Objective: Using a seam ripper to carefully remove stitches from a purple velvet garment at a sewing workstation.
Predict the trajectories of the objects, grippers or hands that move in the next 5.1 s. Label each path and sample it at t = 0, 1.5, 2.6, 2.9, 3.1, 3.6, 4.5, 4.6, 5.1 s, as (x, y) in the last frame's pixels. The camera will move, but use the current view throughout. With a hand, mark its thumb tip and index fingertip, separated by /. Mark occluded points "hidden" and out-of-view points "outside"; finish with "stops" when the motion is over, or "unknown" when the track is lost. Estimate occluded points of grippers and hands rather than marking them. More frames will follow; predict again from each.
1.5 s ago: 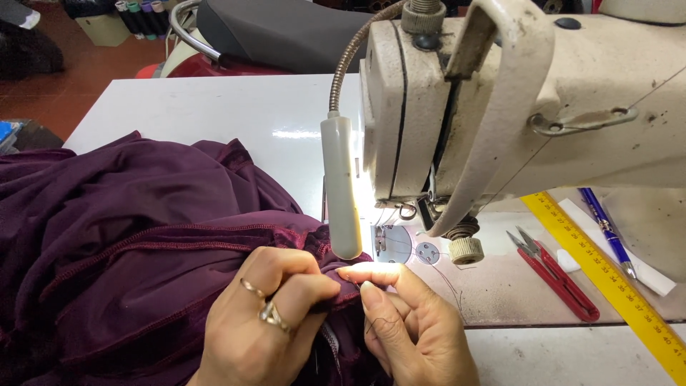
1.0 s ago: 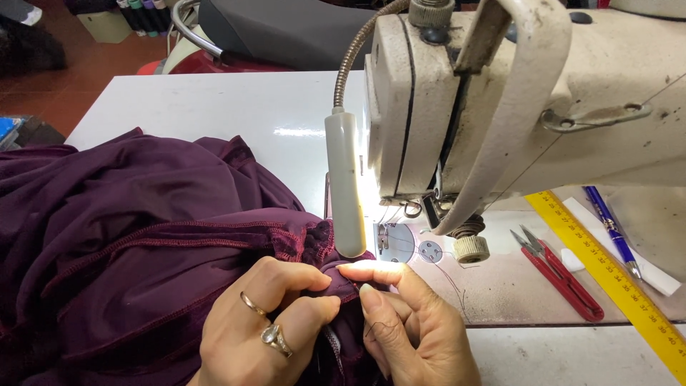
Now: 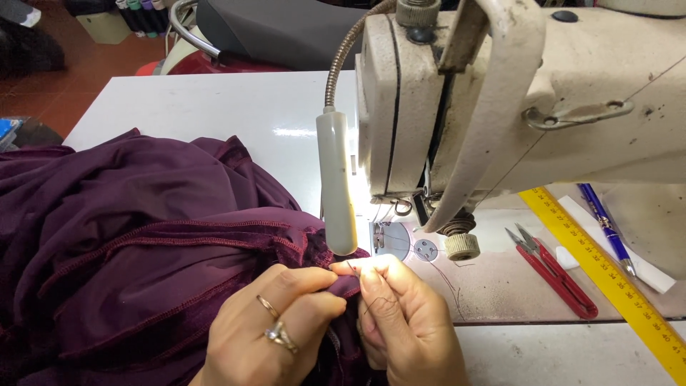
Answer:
purple velvet garment: (161, 250) (167, 231) (173, 230) stops
blue seam ripper: (355, 271) (391, 307) stops
left hand: (326, 308)/(341, 306) (320, 270)/(326, 266) (319, 269)/(330, 269) (319, 269)/(327, 269) (315, 273)/(328, 269) (320, 273)/(329, 270) (319, 269)/(330, 274) stops
right hand: (367, 276)/(333, 267) (350, 277)/(330, 245) (352, 274)/(333, 254) (350, 279)/(333, 250) (350, 280)/(332, 252) stops

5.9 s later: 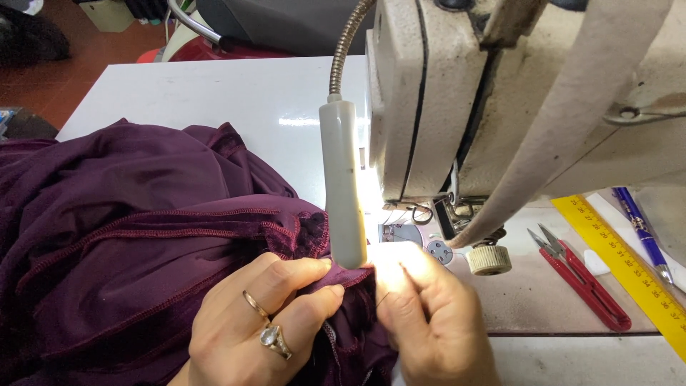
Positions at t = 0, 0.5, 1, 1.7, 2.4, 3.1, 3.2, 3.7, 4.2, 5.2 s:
purple velvet garment: (159, 242) (158, 242) (160, 241) (152, 247) (140, 266) (115, 291) (108, 295) (99, 309) (119, 273) (129, 254)
blue seam ripper: (404, 327) (406, 327) (399, 323) (424, 294) (427, 318) (400, 350) (433, 339) (443, 328) (418, 301) (422, 282)
left hand: (316, 295)/(336, 296) (318, 291)/(331, 293) (323, 302)/(338, 298) (320, 290)/(332, 306) (335, 336)/(337, 337) (331, 339)/(325, 356) (333, 348)/(317, 358) (318, 341)/(318, 359) (353, 331)/(348, 314) (325, 272)/(329, 291)
right hand: (384, 270)/(364, 296) (359, 289)/(345, 277) (358, 289)/(336, 267) (386, 275)/(370, 262) (364, 322)/(359, 306) (356, 339)/(345, 339) (385, 324)/(383, 330) (385, 325)/(361, 297) (364, 324)/(371, 320) (376, 278)/(362, 275)

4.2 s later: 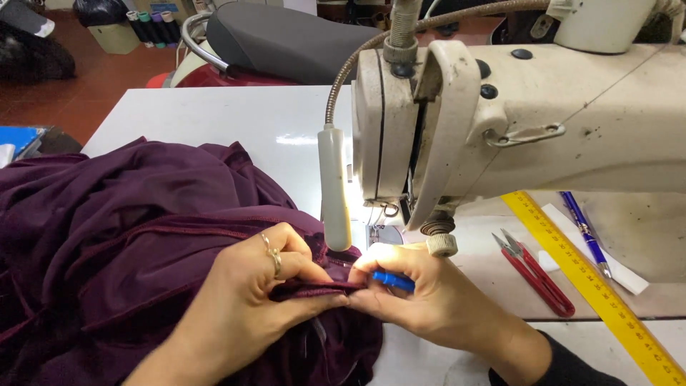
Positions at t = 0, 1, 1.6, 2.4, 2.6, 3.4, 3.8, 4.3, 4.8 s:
purple velvet garment: (166, 252) (178, 235) (182, 228) (185, 227) stops
blue seam ripper: (392, 281) (395, 265) (392, 294) (395, 300) stops
left hand: (342, 301)/(338, 288) (320, 252)/(323, 267) (319, 272)/(319, 282) (320, 275)/(326, 276) (321, 272)/(327, 278) (323, 275)/(327, 279) (322, 277)/(327, 280) stops
right hand: (350, 299)/(356, 297) (359, 261)/(349, 261) (356, 275)/(361, 298) (356, 280)/(338, 266) (355, 281)/(337, 262) (356, 284)/(339, 265) stops

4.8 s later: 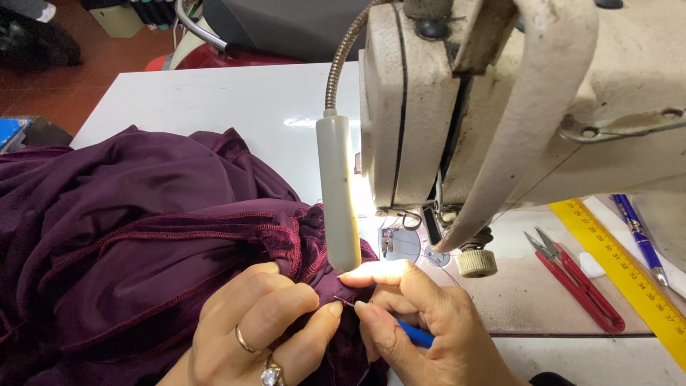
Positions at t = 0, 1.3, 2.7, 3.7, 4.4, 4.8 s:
left hand: (326, 309)/(333, 312) (323, 306)/(332, 311) (311, 310)/(325, 301) (315, 318)/(335, 313) stops
right hand: (364, 311)/(346, 284) (368, 300)/(352, 284) (378, 299)/(347, 287) (368, 309)/(350, 288) stops

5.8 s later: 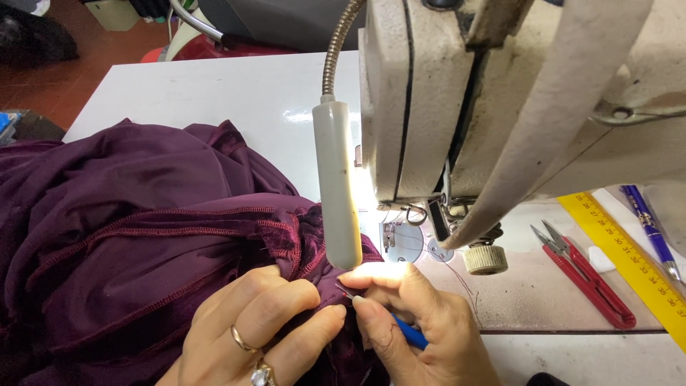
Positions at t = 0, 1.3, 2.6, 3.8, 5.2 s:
purple velvet garment: (160, 242) (141, 261) (135, 269) (114, 284) (127, 283)
blue seam ripper: (408, 331) (420, 314) (403, 330) (406, 337) (433, 313)
left hand: (325, 320)/(339, 314) (321, 324)/(326, 321) (328, 332)/(313, 347) (307, 363)/(318, 352) (336, 312)/(330, 349)
right hand: (362, 310)/(348, 282) (373, 308)/(366, 303) (369, 333)/(374, 330) (352, 344)/(355, 333) (385, 306)/(392, 312)

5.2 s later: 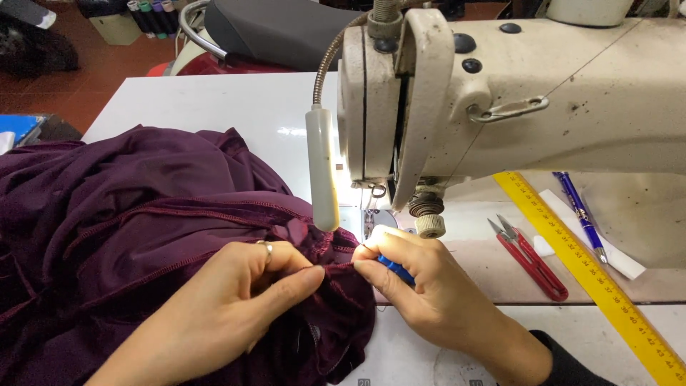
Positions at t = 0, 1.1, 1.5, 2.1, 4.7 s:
purple velvet garment: (165, 240) (173, 232) (176, 231) (179, 231) outside
blue seam ripper: (397, 270) (392, 297) (394, 277) (418, 260) outside
left hand: (323, 273)/(317, 304) (316, 251)/(313, 288) (320, 254)/(298, 293) (310, 253)/(315, 288) outside
right hand: (360, 264)/(366, 272) (352, 283)/(334, 254) (350, 278)/(353, 267) (388, 256)/(395, 255) outside

